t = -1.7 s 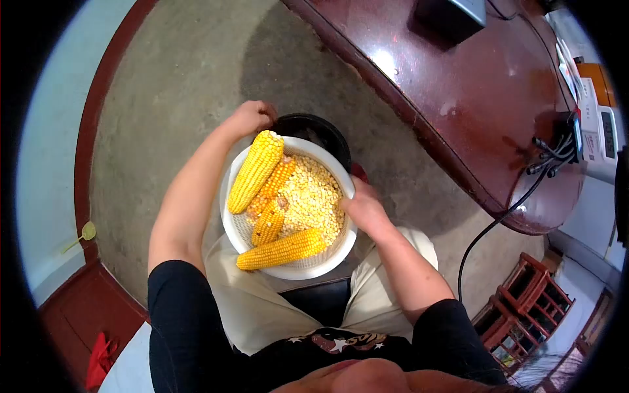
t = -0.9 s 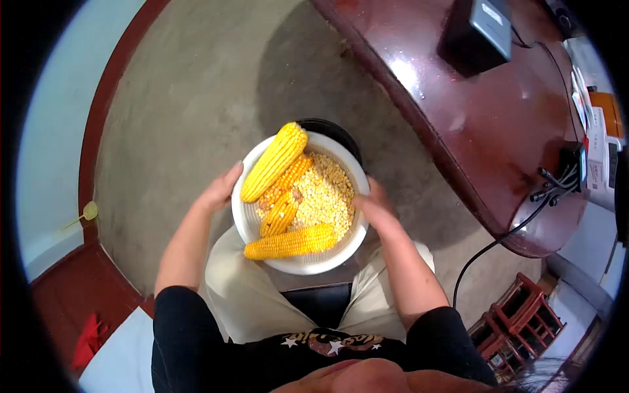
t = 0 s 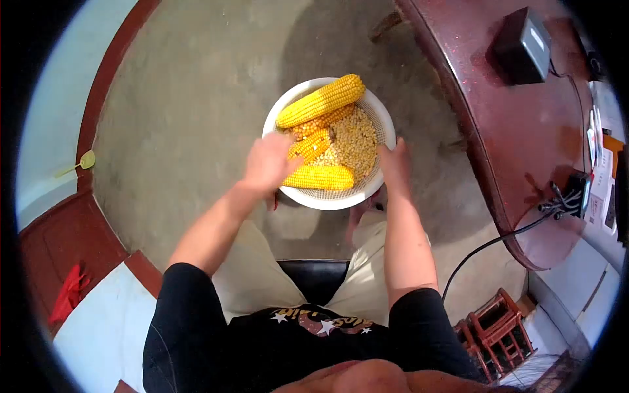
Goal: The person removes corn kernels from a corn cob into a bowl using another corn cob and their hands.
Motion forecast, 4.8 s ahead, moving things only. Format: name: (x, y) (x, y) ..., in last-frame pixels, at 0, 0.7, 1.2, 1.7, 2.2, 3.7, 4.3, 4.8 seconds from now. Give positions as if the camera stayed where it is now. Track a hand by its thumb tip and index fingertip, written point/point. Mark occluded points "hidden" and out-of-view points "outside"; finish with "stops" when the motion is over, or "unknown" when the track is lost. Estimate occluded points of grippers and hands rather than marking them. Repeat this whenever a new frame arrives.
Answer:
long yellow corn cob: (309, 177) (298, 216) (269, 177) (272, 163) (274, 146) stops
shorter golden corn cob: (310, 147) (302, 157) (321, 154) (353, 149) (322, 155) (322, 170) (350, 137) (344, 141)
left hand: (296, 164)/(290, 142) (300, 236)/(287, 214) (276, 197)/(268, 186) (263, 173)/(264, 154) (314, 153)/(318, 140) (334, 182)/(323, 153) (284, 158)/(284, 130) (299, 149)/(299, 125)
right hand: (382, 149)/(392, 142) (320, 150)/(311, 138) (335, 165)/(337, 143) (373, 155)/(366, 151) (338, 167)/(328, 161) (339, 141)/(340, 143) (375, 127)/(367, 126) (367, 126)/(368, 122)

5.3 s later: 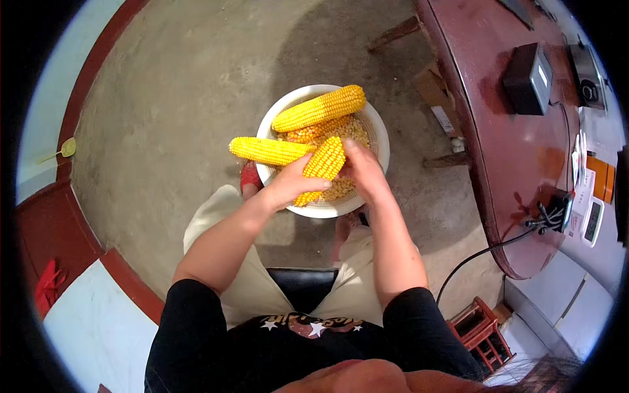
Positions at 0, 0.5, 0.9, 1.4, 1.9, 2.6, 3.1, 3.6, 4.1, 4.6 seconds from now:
shorter golden corn cob: (320, 171) (309, 189) (299, 199) (311, 193) (313, 184) (316, 181) (316, 188) (321, 185) (315, 185) (320, 187)
left hand: (330, 182)/(332, 155) (321, 201)/(321, 174) (311, 211)/(312, 191) (321, 204)/(321, 186) (321, 198)/(315, 170) (320, 197)/(306, 164) (325, 204)/(315, 173) (324, 204)/(314, 168) (321, 192)/(311, 166) (329, 201)/(320, 174)
right hand: (348, 140)/(334, 142) (332, 153)/(321, 163) (321, 161)/(311, 170) (330, 156)/(323, 164) (332, 151)/(323, 165) (340, 145)/(325, 156) (330, 154)/(325, 162) (333, 151)/(327, 156) (326, 153)/(328, 157) (331, 151)/(322, 156)

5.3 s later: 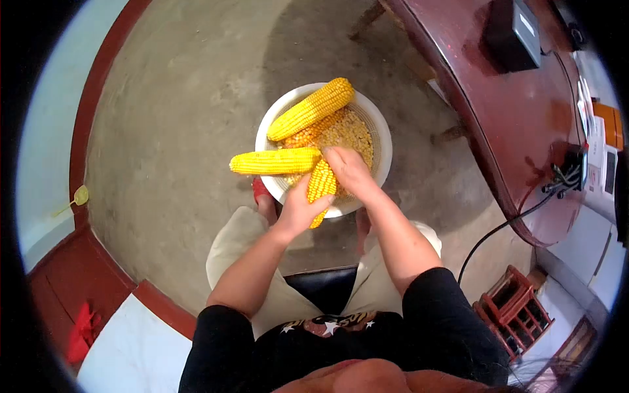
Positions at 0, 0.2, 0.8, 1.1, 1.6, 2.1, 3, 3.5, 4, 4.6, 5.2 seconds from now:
shorter golden corn cob: (320, 190) (325, 189) (318, 183) (322, 186) (320, 186) (315, 177) (314, 184) (317, 187) (315, 184) stops
left hand: (329, 197)/(323, 175) (334, 201)/(323, 176) (328, 197)/(307, 165) (330, 199)/(311, 168) (330, 197)/(312, 168) (321, 189)/(302, 163) (321, 187)/(317, 168) (327, 189)/(315, 168) (330, 192)/(313, 167) (329, 191)/(308, 164) (324, 190)/(304, 162)

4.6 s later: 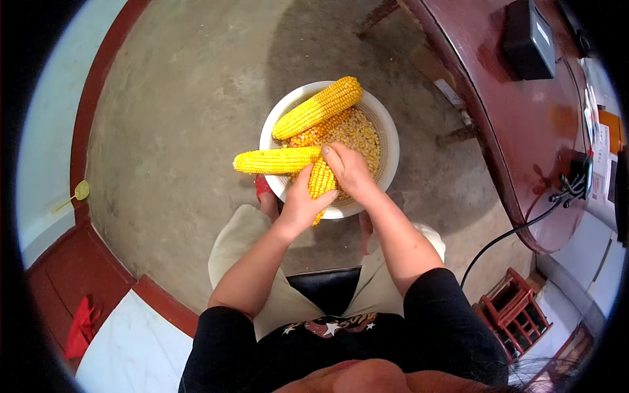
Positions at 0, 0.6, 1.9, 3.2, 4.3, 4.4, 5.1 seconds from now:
shorter golden corn cob: (321, 186) (320, 181) (314, 184) (318, 187) (318, 183) (317, 182) (311, 178)
left hand: (334, 192)/(313, 163) (329, 191)/(310, 161) (324, 180)/(312, 158) (332, 192)/(312, 160) (327, 184)/(311, 157) (326, 182)/(309, 155) (322, 178)/(301, 153)

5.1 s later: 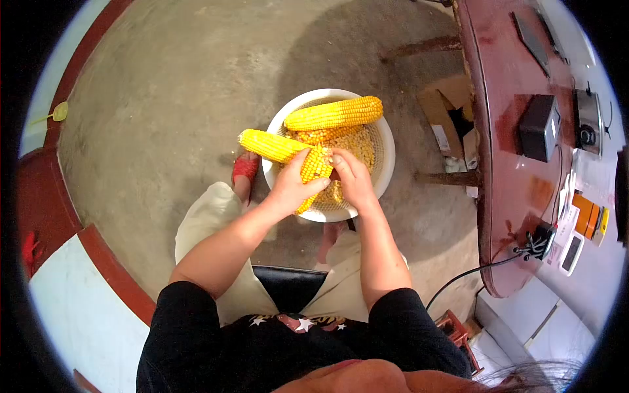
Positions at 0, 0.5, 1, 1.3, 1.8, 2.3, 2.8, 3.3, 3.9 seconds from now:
right hand: (335, 155)/(328, 153) (335, 156)/(327, 158) (342, 155)/(335, 155) (327, 163)/(327, 160) (329, 164)/(327, 152) (330, 161)/(327, 154) (334, 167)/(328, 154) (339, 160)/(332, 152) (337, 159)/(327, 158)

